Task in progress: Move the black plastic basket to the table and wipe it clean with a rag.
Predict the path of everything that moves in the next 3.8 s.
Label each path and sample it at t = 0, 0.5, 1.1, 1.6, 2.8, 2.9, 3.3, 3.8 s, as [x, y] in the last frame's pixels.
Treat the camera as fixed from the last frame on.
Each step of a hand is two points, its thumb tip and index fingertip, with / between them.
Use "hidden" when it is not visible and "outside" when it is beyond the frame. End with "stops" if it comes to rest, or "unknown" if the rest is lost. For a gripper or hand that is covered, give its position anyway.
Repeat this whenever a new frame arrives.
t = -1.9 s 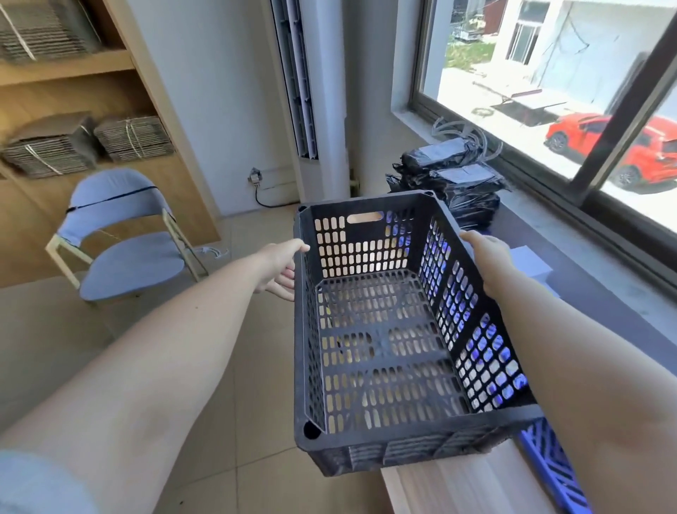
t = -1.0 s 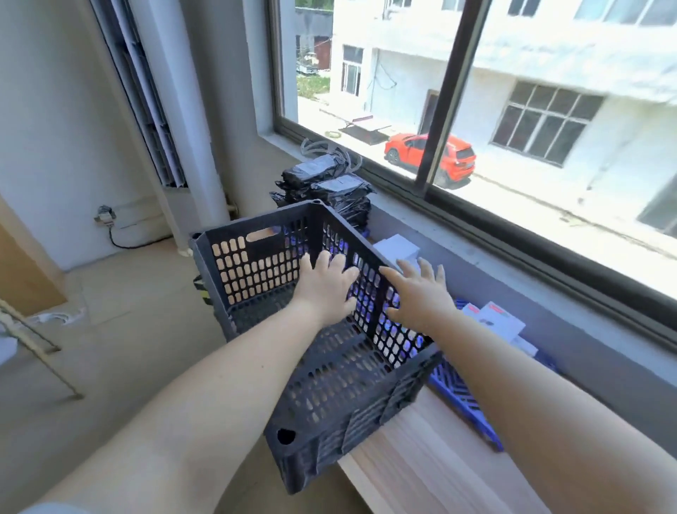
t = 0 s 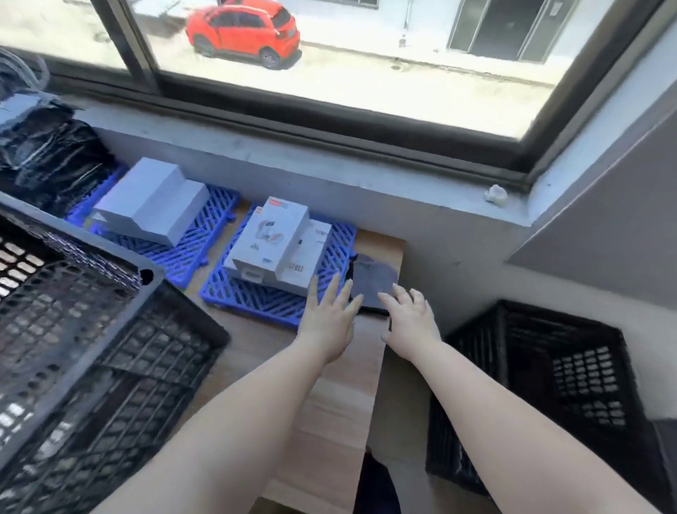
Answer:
green and gray rag: [373, 281] [373, 281] [368, 283] [371, 286] [262, 123] [191, 123] outside outside
left hand: [353, 318]/[358, 288] [362, 309]/[372, 288] [352, 310]/[349, 302] [364, 310]/[355, 304] [147, 17]/[126, 3] outside outside outside
right hand: [385, 327]/[380, 288] [384, 325]/[378, 295] [372, 307]/[381, 298] [385, 311]/[399, 306] [305, 29]/[302, 16] [223, 2]/outside outside outside

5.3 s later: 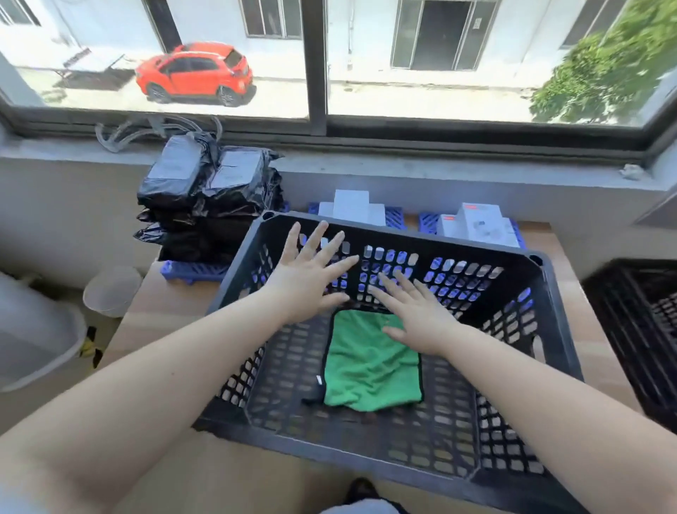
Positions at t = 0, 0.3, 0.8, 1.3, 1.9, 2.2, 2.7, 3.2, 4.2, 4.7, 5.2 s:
green and gray rag: [372, 360] [370, 356] [370, 354] [373, 349] [344, 364] [341, 360] [341, 360] [353, 360] [365, 343] [406, 350] [403, 352]
left hand: [351, 293]/[357, 250] [297, 279]/[307, 250] [300, 279]/[309, 248] [300, 283]/[308, 252] [320, 376]/[327, 306] [329, 359]/[318, 309] [331, 343]/[317, 309] [349, 371]/[350, 320] [388, 348]/[389, 333] [447, 370]/[453, 337] [443, 375]/[445, 339]
right hand: [381, 325]/[371, 281] [354, 373]/[342, 317] [331, 368]/[336, 320] [342, 337]/[340, 323] [352, 361]/[344, 338] [326, 359]/[335, 326] [339, 352]/[332, 332] [372, 339]/[369, 326] [402, 353]/[400, 320] [436, 356]/[443, 317] [466, 352]/[448, 329]

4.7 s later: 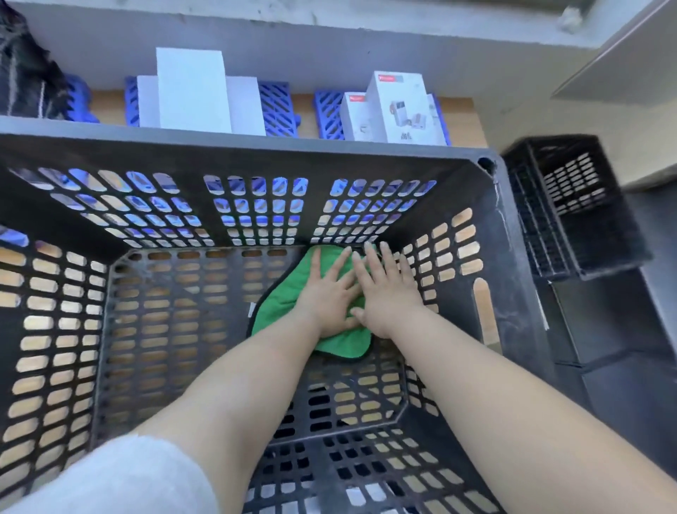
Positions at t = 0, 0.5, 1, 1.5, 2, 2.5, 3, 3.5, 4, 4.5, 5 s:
green and gray rag: [314, 302] [311, 305] [323, 298] [342, 298] [341, 298] [341, 295] [342, 307] [344, 308] [348, 310] [347, 310] [336, 297]
left hand: [366, 314]/[371, 269] [361, 325]/[362, 277] [373, 315]/[375, 269] [400, 324]/[392, 266] [387, 325]/[394, 283] [378, 304]/[396, 275] [380, 364]/[392, 322] [381, 343]/[388, 327] [378, 323]/[359, 310] [379, 303]/[364, 296] [374, 336]/[392, 295]
right hand: [352, 303]/[358, 250] [389, 301]/[365, 270] [449, 294]/[426, 269] [465, 296]/[450, 277] [465, 291]/[456, 277] [465, 286]/[460, 274] stops

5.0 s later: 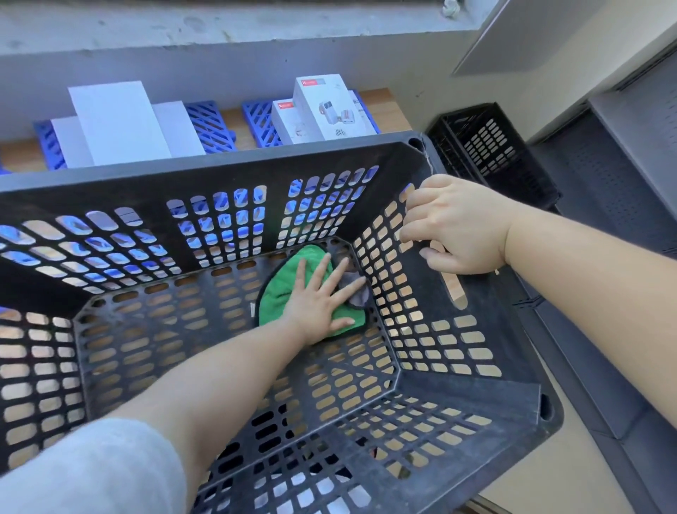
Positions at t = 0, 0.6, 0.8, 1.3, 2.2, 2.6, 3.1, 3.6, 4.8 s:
green and gray rag: [312, 294] [313, 297] [314, 296] [313, 296] [318, 325] [315, 320] [319, 319] [325, 321] [344, 345]
left hand: [356, 319]/[362, 278] [345, 288]/[325, 287] [349, 287]/[326, 285] [358, 298]/[340, 277] [357, 294]/[357, 257] [375, 337]/[364, 283] [362, 327]/[360, 286] [367, 352]/[368, 298] [379, 377]/[386, 323]

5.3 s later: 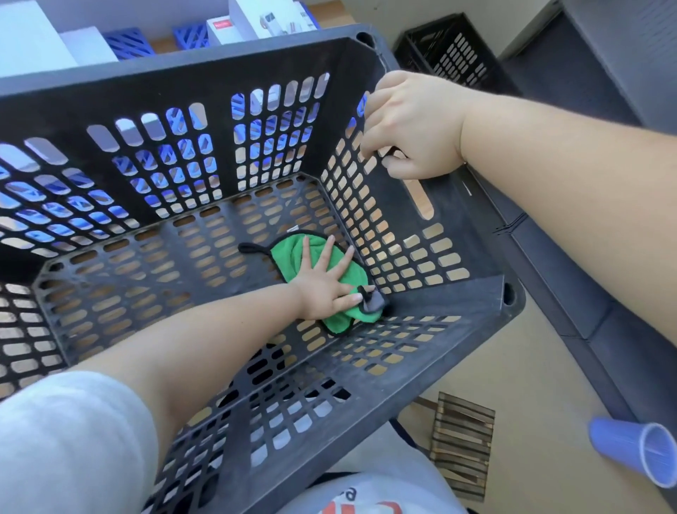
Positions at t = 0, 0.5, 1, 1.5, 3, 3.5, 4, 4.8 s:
black plastic basket: [222, 265] [222, 265] [222, 265] [222, 265] [222, 265] [195, 293] [186, 282] [187, 281]
green and gray rag: [324, 280] [324, 279] [298, 264] [280, 222] [158, 325] [150, 318] [153, 299] [172, 387]
left hand: [364, 297]/[364, 290] [355, 311]/[382, 292] [302, 283]/[322, 258] [312, 236]/[314, 212] outside outside outside outside

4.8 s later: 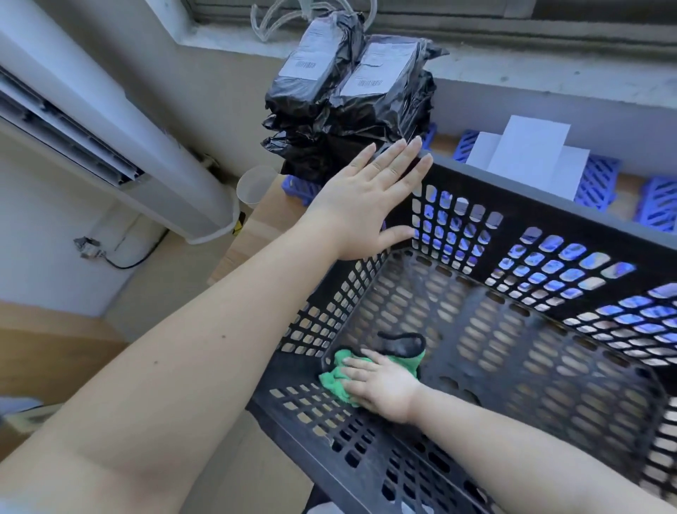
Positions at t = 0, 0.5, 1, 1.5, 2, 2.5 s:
black plastic basket: [481, 355] [478, 361] [484, 359] [478, 364] [484, 374] [499, 369]
green and gray rag: [373, 368] [412, 286] [394, 358] [402, 359] [448, 358] [425, 375]
right hand: [355, 405]/[348, 394] [403, 296]/[394, 272] [390, 368]/[359, 348] [391, 370]/[360, 352] [475, 357]/[440, 343] [441, 382]/[392, 365]

